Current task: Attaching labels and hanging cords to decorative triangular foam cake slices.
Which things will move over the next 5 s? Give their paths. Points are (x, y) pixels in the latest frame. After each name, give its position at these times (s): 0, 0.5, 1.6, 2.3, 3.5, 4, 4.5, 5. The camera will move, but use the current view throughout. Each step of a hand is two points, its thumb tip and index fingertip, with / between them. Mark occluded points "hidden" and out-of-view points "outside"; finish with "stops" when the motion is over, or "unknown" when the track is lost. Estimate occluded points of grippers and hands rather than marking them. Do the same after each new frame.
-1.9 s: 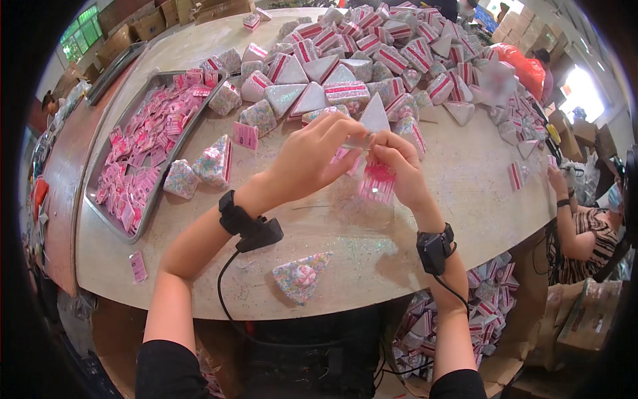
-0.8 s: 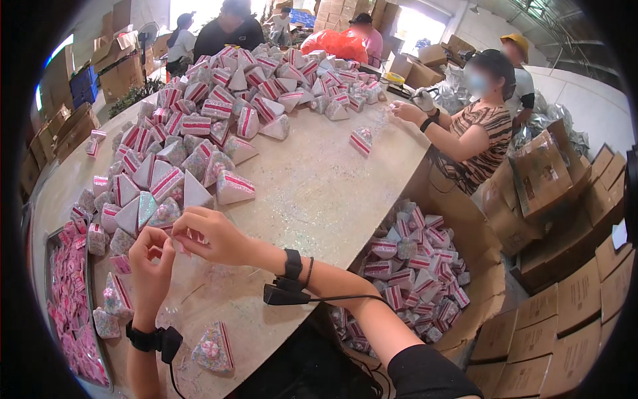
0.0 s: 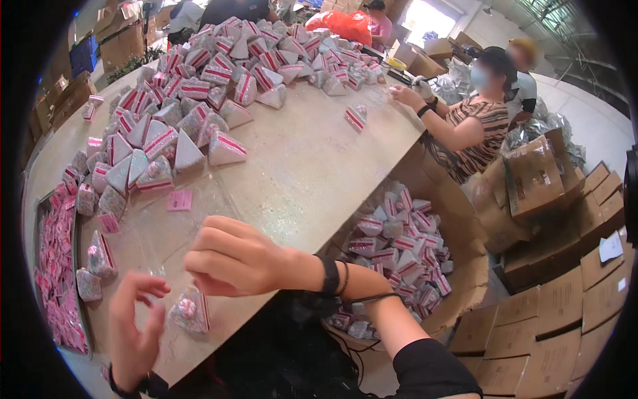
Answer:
sprinkled foam cake slice: (189, 310) (196, 317) (238, 344) (231, 342) (233, 336) stops
pink label with hanging cord: (207, 280) (246, 332) hidden hidden (263, 330) (265, 333) (264, 339) (264, 338)
left hand: (155, 314)/(150, 296) (214, 337)/(184, 313) (245, 360)/(234, 341) (242, 359)/(231, 339) (267, 364)/(244, 335) (268, 364)/(245, 336) (266, 362)/(248, 336) (265, 363)/(251, 335)
right hand: (191, 280)/(189, 274) (257, 318)/(251, 322) (253, 351)/(247, 340) (249, 347)/(243, 337) (271, 334)/(262, 330) (273, 334)/(263, 329) (274, 335)/(260, 330) (278, 336)/(263, 329)

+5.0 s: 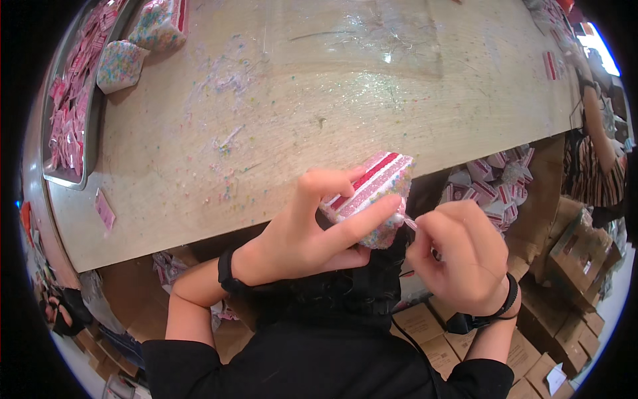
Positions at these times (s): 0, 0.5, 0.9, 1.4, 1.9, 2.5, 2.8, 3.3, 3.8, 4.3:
sprinkled foam cake slice: (373, 198) (380, 208) (381, 212) (376, 211) (375, 189) (364, 186) (360, 183) (382, 212) (381, 170) (382, 166)
pink label with hanging cord: (410, 223) (413, 217) (415, 212) (410, 219) (409, 206) (419, 201) (434, 213) (428, 213) (429, 200) (412, 185)
left hand: (356, 239)/(394, 208) (367, 245)/(389, 185) (366, 250)/(392, 187) (361, 244)/(384, 184) (365, 233)/(386, 182) (363, 230)/(362, 188) (365, 236)/(372, 195) (350, 200)/(370, 180) (376, 224)/(373, 169) (372, 200)/(375, 132)
right hand: (425, 230)/(428, 216) (441, 227)/(432, 207) (447, 207)/(431, 201) (446, 205)/(431, 200) (440, 193)/(426, 194) (458, 199)/(449, 191) (458, 212)/(458, 210) (442, 213)/(446, 213) (441, 196)/(449, 192) (416, 169)/(421, 163)

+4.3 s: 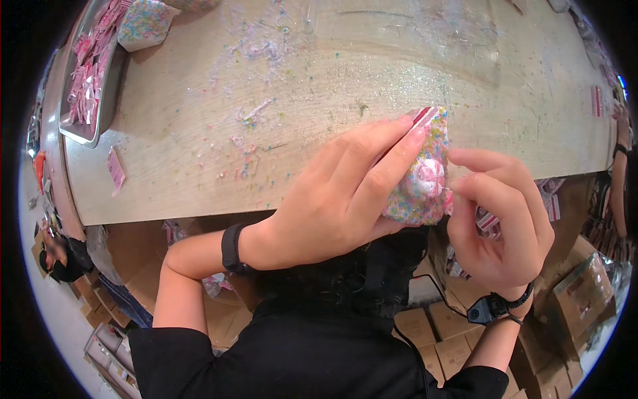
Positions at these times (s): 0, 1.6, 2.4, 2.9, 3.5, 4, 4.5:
sprinkled foam cake slice: (421, 172) (435, 172) (431, 169) (434, 171) (427, 159) (402, 177) hidden
pink label with hanging cord: (450, 201) (448, 222) (442, 216) (466, 212) (448, 188) (435, 173) hidden
left hand: (400, 204)/(422, 134) (397, 205)/(434, 135) (401, 205)/(431, 129) (406, 203)/(433, 127) (396, 204)/(422, 124) (383, 214)/(402, 144) (85, 289)/(75, 308)
right hand: (456, 184)/(465, 181) (479, 186)/(468, 181) (472, 191)/(454, 182) (468, 191)/(459, 142) (301, 194)/outside outside (579, 130)/(585, 116)

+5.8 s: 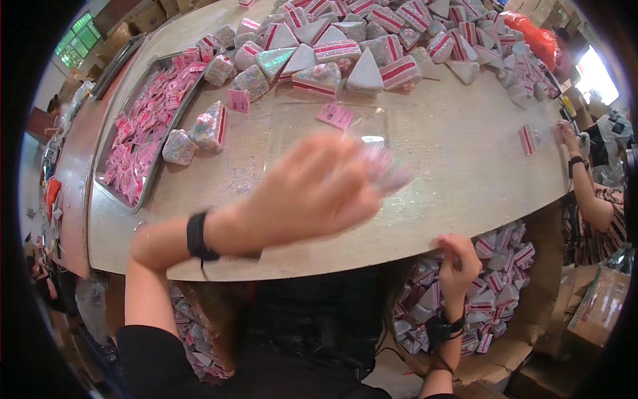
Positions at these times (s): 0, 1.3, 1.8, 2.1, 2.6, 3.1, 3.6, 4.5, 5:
sprinkled foam cake slice: (384, 170) (318, 206) (318, 206) (318, 206) (318, 206) (318, 206) (319, 214) (365, 22) (365, 22)
pink label with hanging cord: (336, 116) (388, 202) (361, 280) hidden hidden hidden (397, 321) (473, 308) (512, 296)
sprinkled foam cake slice: (529, 139) (529, 139) (529, 139) (529, 139) (529, 139) (529, 139) (529, 139) (516, 142) (547, 189)
left hand: (353, 188)/(358, 185) (383, 231)/(404, 176) (358, 310)/(379, 239) (346, 326)/(350, 304) (313, 320)/(309, 313) (323, 316)/(316, 311) (321, 251)/(337, 222) (524, 152)/(530, 120) (532, 217)/(571, 166)
right hand: (447, 241)/(446, 237) (439, 222)/(458, 219) (409, 261)/(411, 256) (348, 311)/(354, 302) (342, 323)/(335, 321) (331, 318)/(330, 311) (378, 315)/(379, 311) (428, 347)/(426, 348) (513, 311)/(521, 314)

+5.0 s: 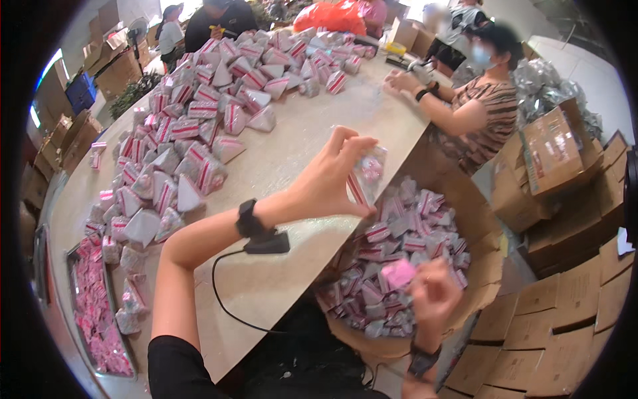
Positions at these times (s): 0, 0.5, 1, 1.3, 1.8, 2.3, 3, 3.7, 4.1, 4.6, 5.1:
pink label with hanging cord: (398, 273) (345, 264) (353, 260) (355, 277) (359, 283) (357, 282) (356, 281) (356, 294) (355, 279) (352, 315) (356, 329)
sprinkled foam cake slice: (367, 176) (335, 219) (342, 223) (346, 222) (342, 209) (342, 228) (339, 234) (335, 242) (334, 248) (342, 308) (340, 317)
left hand: (369, 207)/(376, 140) (331, 260)/(341, 177) (334, 263)/(355, 189) (331, 259)/(360, 197) (331, 238)/(366, 219) (320, 265)/(363, 221) (329, 276)/(357, 239) (328, 287)/(359, 247) (330, 290)/(354, 246) (315, 324)/(352, 271) (315, 348)/(354, 292)
right hand: (412, 281)/(417, 281) (361, 252)/(363, 252) (365, 247)/(368, 245) (368, 249)/(370, 245) (371, 256)/(375, 250) (367, 254)/(367, 251) (365, 262)/(365, 262) (370, 266)/(365, 268) (362, 265)/(362, 262) (368, 317)/(360, 300) (367, 343)/(364, 323)

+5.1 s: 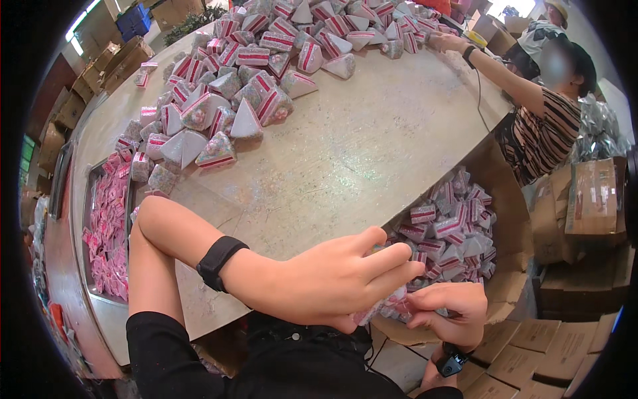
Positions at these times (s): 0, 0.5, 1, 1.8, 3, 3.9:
pink label with hanging cord: (400, 307) (404, 314) (419, 338) hidden hidden hidden
sprinkled foam cake slice: (382, 289) (391, 274) (426, 284) (356, 380) hidden hidden
left hand: (350, 318)/(416, 267) (360, 305)/(424, 272) (412, 291)/(461, 303) outside (132, 381)/(113, 383) (161, 325)/(157, 329)
right hand: (405, 325)/(410, 303) (408, 323)/(413, 304) (417, 336)/(431, 329) outside (344, 169)/(343, 165) (336, 180)/(335, 178)

